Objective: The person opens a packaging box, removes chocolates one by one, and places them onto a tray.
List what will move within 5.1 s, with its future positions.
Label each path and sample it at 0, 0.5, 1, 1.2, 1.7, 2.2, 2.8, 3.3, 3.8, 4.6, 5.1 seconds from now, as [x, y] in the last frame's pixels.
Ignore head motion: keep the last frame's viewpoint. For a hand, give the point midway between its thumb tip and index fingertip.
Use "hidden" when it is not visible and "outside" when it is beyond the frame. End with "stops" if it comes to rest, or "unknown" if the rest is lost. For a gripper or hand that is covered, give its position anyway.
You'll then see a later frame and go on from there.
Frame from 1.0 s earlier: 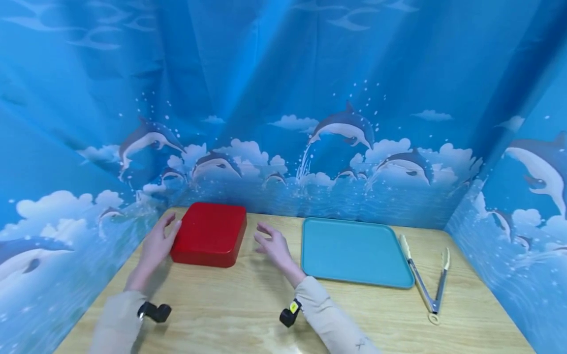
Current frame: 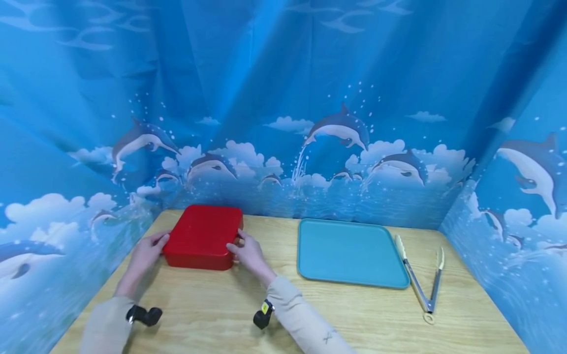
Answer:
red square tin box: [198, 262] [206, 263] [218, 264] [223, 265] [236, 266] [247, 270] [255, 275] [257, 282] [257, 291] stops
red square tin lid: [204, 230] [211, 231] [222, 232] [227, 232] [239, 234] [250, 237] [258, 241] [260, 247] [261, 254] [261, 258] [261, 259]
left hand: [168, 232] [175, 234] [187, 235] [193, 236] [205, 238] [216, 241] [224, 244] [226, 249] [226, 257] [225, 258] [227, 253]
right hand: [232, 237] [240, 238] [251, 239] [256, 240] [268, 242] [280, 245] [288, 250] [291, 255] [293, 263] stops

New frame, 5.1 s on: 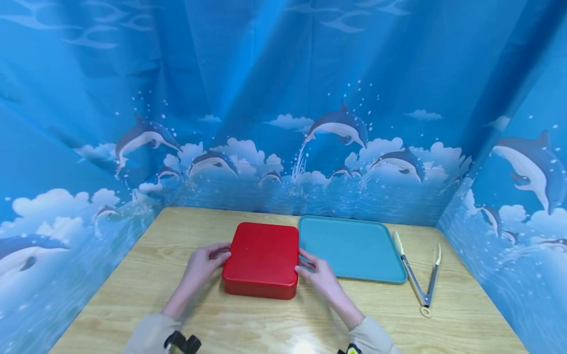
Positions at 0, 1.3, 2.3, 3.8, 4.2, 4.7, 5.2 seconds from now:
red square tin lid: [262, 254] [262, 250] [266, 241] [271, 232] [272, 230] [272, 221] [275, 225]
left hand: [228, 249] [228, 248] [231, 237] [237, 229] [236, 224] [236, 220] [238, 217]
right hand: [296, 258] [294, 259] [299, 249] [310, 233] [311, 228] stops

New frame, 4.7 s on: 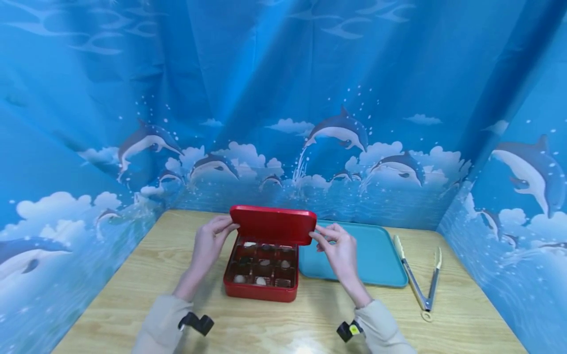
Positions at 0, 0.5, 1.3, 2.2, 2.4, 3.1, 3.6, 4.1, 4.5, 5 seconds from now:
red square tin lid: [273, 224] [275, 228] [275, 236] [250, 237] [237, 238] [192, 245] [177, 256] [173, 267] [175, 272] [182, 267]
left hand: [237, 223] [239, 220] [240, 229] [215, 232] [203, 233] [156, 242] [142, 254] [140, 266] [142, 265] [148, 261]
right hand: [311, 230] [310, 228] [310, 233] [284, 237] [272, 237] [224, 249] [206, 264] [198, 277] [199, 286] [197, 287]

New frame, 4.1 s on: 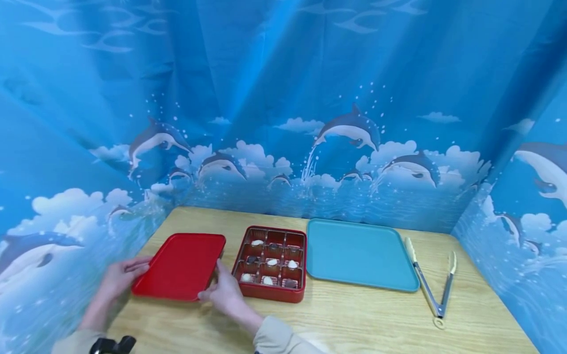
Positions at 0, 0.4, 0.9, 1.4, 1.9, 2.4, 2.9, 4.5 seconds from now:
red square tin lid: [181, 265] [183, 270] [189, 266] [194, 266] [189, 265] stops
left hand: [149, 262] [151, 262] [157, 258] [162, 256] [194, 229] [234, 230] [245, 239] unknown
right hand: [206, 276] [206, 284] [204, 285] [206, 280] [242, 247] [297, 223] [371, 223] unknown

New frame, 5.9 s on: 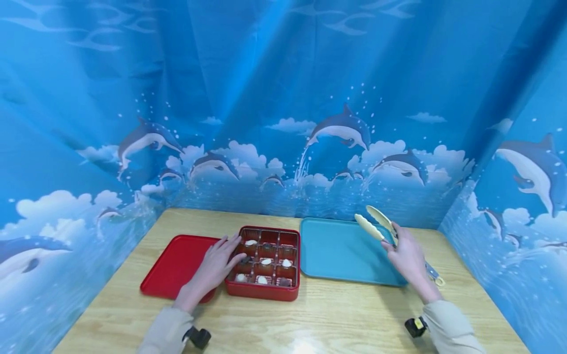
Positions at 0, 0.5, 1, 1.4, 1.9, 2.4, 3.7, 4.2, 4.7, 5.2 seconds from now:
metal tongs with cream tips: [399, 245] [367, 238] [342, 232] [327, 225] [303, 216] [281, 207] [260, 211] [278, 211] [303, 211] [340, 211]
white chocolate: [251, 242] [251, 242] [251, 242] [251, 242] [251, 242] [251, 242] hidden [248, 233] [260, 218] [298, 213]
right hand: [388, 231] [355, 225] [322, 224] [305, 220] [280, 216] [262, 216] [251, 230] [260, 222] [281, 212] [315, 209]

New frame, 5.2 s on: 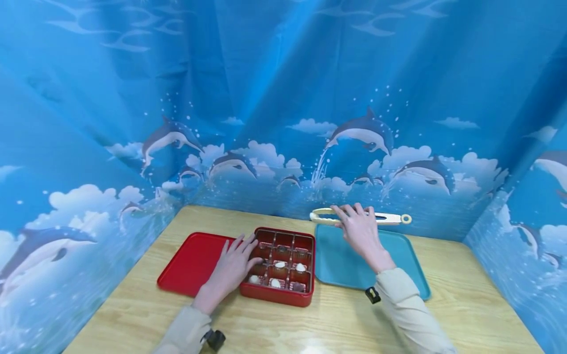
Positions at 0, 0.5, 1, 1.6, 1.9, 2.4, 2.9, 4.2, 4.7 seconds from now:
metal tongs with cream tips: [359, 217] [371, 226] [367, 226] [360, 221] [345, 216] [322, 215] [309, 217] [301, 222] [319, 226]
white chocolate: [315, 216] [332, 231] [330, 232] [329, 234] [329, 234] [329, 234] [329, 234] [329, 234] hidden
dark chocolate: [283, 250] [283, 250] [283, 250] [283, 250] [283, 250] [283, 250] [283, 250] [278, 244] [279, 238]
right hand: [332, 214] [345, 227] [342, 227] [333, 217] [317, 217] [298, 222] [290, 227] [288, 231] [297, 230]

